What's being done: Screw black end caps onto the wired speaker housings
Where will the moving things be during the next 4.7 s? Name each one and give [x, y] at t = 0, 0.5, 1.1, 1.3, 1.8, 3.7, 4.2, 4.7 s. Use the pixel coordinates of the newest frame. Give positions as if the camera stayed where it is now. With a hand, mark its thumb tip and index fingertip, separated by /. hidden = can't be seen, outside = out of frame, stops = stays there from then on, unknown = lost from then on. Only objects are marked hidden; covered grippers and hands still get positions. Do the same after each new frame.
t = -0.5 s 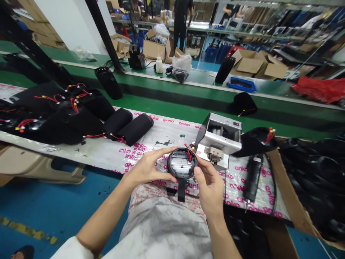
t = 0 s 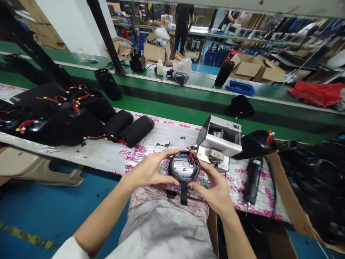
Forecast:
black electric screwdriver: [252, 181] [252, 181] [252, 181] [252, 181] [252, 181] [271, 149] [260, 140] [233, 119]
left hand: [179, 187]/[184, 150] [175, 160]/[180, 153] [182, 151]/[184, 154] [192, 150]/[191, 156] [192, 149]/[200, 165] [190, 147]/[197, 159] unknown
right hand: [187, 182]/[193, 159] [186, 184]/[194, 160] [194, 175]/[196, 160] [192, 176]/[195, 162] [250, 167]/[262, 169] outside/[246, 147] unknown

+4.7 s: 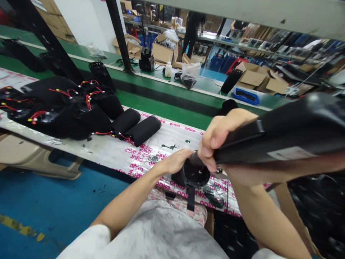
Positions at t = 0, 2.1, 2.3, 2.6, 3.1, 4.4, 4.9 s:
black electric screwdriver: hidden hidden hidden hidden [344, 174] [287, 177] [275, 181]
left hand: [193, 157]/[194, 164] [200, 166]/[193, 176] [201, 166]/[193, 175] [202, 172]/[196, 172] [203, 187]/[189, 155] [204, 188]/[189, 156] [205, 190]/[189, 157]

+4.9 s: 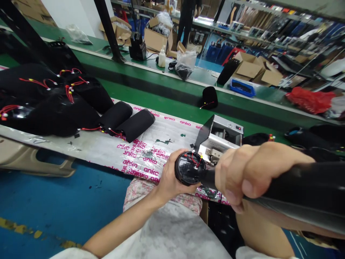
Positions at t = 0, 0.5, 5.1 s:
black cylindrical wired speaker housing: [187, 173] [186, 172] [153, 83]
black end cap with strap: [190, 168] [189, 168] [152, 69]
black electric screwdriver: [288, 187] hidden [252, 183]
black cylindrical wired speaker housing: [209, 97] [209, 97] [229, 121]
left hand: [200, 184]/[184, 151] [199, 182]/[183, 150] [184, 124]/[193, 100]

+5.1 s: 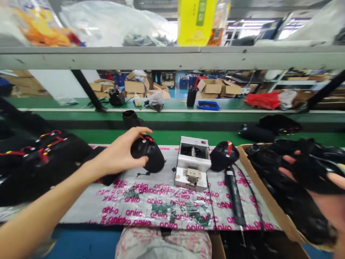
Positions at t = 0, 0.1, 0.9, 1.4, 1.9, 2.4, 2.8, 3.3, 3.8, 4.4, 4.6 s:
black cylindrical wired speaker housing: [148, 153] [150, 182] [155, 204] [157, 202] [157, 203] [157, 202] [157, 200] [161, 203] [163, 207] [150, 202] [151, 208]
black end cap with strap: [315, 171] [270, 196] [193, 209] [193, 179] [180, 174] [180, 172] [174, 182] [174, 182] [174, 184] [165, 195] [153, 200]
left hand: [146, 156]/[151, 134] [144, 189]/[155, 161] [164, 195]/[164, 197] [169, 191]/[169, 193] [168, 190]/[169, 192] [169, 189]/[170, 191] [165, 186]/[164, 184] [160, 187]/[164, 190] [162, 186]/[164, 193] [152, 188]/[153, 187] [136, 189]/[146, 176]
right hand: [322, 166]/[310, 157] [263, 201]/[240, 174] [190, 219]/[184, 195] [198, 182]/[188, 164] [185, 182]/[178, 161] [184, 180]/[179, 158] [174, 192]/[175, 166] [174, 194]/[176, 166] [173, 195]/[176, 167] [167, 209]/[166, 173] [167, 211]/[151, 175]

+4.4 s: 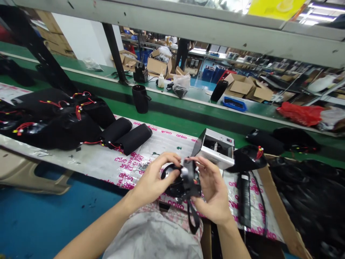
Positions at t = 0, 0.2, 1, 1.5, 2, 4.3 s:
black cylindrical wired speaker housing: [173, 181] [173, 186] [176, 185] [177, 185] [178, 183] [182, 185]
black end cap with strap: [191, 178] [175, 179] [179, 179] [180, 179] [181, 179] [182, 183]
left hand: [176, 169]/[178, 167] [161, 165]/[169, 156] [165, 174]/[171, 164] [170, 169]/[175, 163] [171, 165]/[174, 167] [180, 165]/[190, 171]
right hand: [189, 191]/[198, 159] [184, 192]/[179, 156] [189, 184]/[194, 172] [189, 182]/[195, 169] [190, 178]/[194, 167] unknown

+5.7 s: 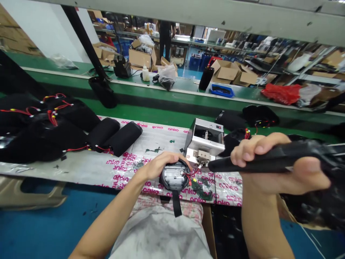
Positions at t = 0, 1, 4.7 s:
black electric screwdriver: [272, 159] [217, 150] [223, 138]
left hand: [181, 156]/[191, 170] [179, 156]/[188, 168] [170, 178]/[170, 157]

